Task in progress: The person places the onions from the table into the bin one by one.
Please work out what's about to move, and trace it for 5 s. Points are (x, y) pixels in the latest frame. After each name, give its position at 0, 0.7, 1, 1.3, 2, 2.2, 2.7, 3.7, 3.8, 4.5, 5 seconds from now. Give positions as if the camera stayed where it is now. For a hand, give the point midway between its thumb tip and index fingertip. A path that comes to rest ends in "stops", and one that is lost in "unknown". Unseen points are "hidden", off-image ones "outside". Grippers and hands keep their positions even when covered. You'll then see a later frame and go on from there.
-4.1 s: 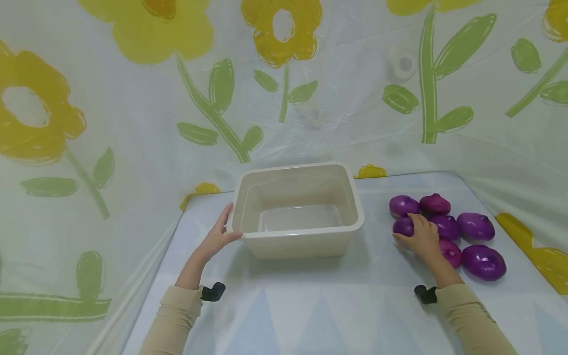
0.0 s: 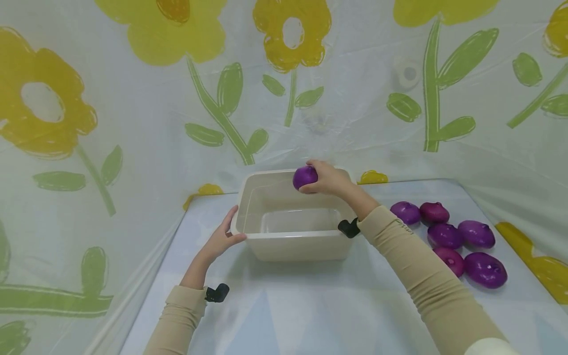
small purple onion: (305, 178) (319, 220) stops
magenta onion: (450, 261) (450, 261) (450, 261) (450, 261) (450, 261) (450, 261) (448, 263) (444, 259) (445, 257) (443, 236) (436, 214)
right hand: (303, 176) (339, 166) (380, 167) (420, 188) (440, 237) (438, 244) (439, 256) (440, 257) (440, 255) (438, 235) (431, 213)

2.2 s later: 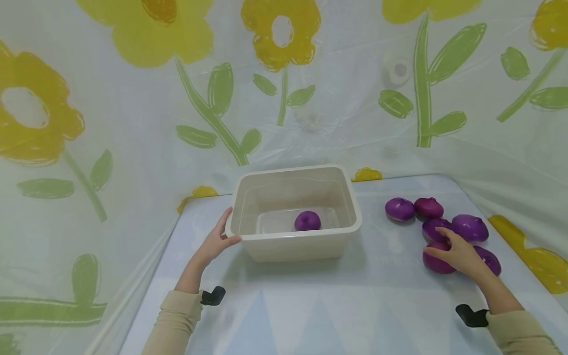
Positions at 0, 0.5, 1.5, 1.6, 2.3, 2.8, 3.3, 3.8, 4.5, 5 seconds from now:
magenta onion: (439, 258) (440, 259) (437, 255) (437, 253) (435, 232) (428, 210) (416, 193) (389, 178) (350, 167) (327, 173)
right hand: (432, 240) (433, 252) (433, 253) (433, 251) (431, 231) (424, 209) (411, 189) (385, 174) (346, 166) (322, 170)

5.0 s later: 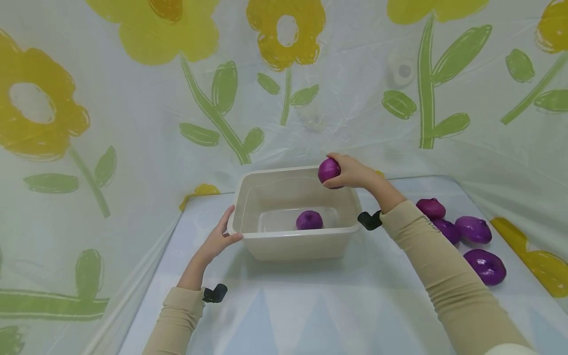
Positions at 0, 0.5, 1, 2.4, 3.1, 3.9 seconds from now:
magenta onion: (330, 173) (321, 178) (316, 226) stops
large purple onion: (485, 266) (485, 266) (485, 266) (485, 266) (482, 263) (482, 250)
right hand: (325, 169) (316, 177) (322, 170) (459, 220) (473, 256) (476, 244)

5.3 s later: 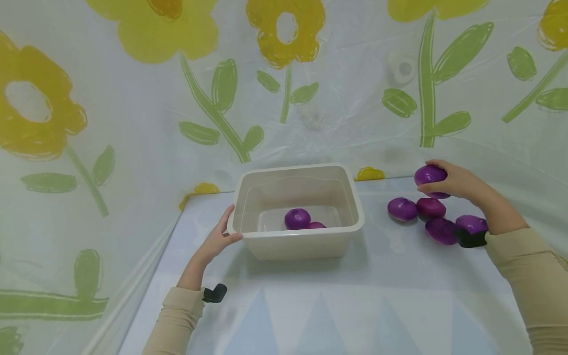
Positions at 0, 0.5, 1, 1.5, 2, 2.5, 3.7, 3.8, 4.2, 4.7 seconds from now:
large purple onion: (433, 180) (405, 171) (366, 171) (337, 179) (325, 193) (329, 218) stops
right hand: (423, 175) (393, 165) (355, 166) (326, 174) (315, 181) (331, 170) (440, 189) (441, 194) (440, 214) (434, 227)

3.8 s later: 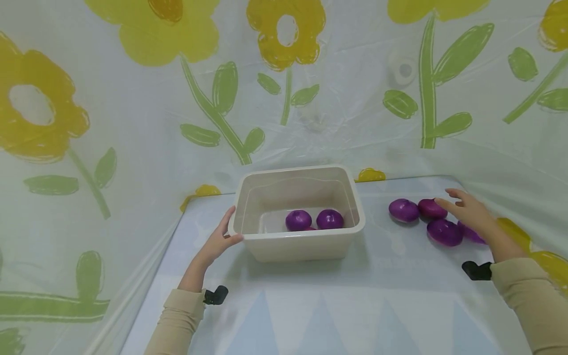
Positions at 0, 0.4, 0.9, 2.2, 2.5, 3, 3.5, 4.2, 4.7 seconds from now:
dark purple onion: (445, 233) (445, 233) (440, 232) (440, 222) (439, 210) (428, 181) (399, 162) (351, 159) (325, 165)
right hand: (443, 196) (442, 215) (436, 228) (441, 219) (439, 206) (426, 178) (396, 160) (348, 158) (321, 164)

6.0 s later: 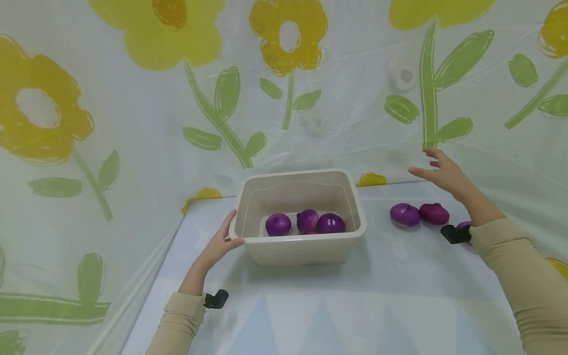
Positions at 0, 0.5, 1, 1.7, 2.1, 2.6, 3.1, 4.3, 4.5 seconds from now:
light purple onion: (466, 230) (466, 230) (466, 230) (475, 233) (476, 227) (468, 215) (459, 202) (376, 159) (364, 157)
right hand: (418, 158) (465, 188) (472, 215) (475, 231) (478, 226) (470, 213) (459, 199) (376, 156) (363, 154)

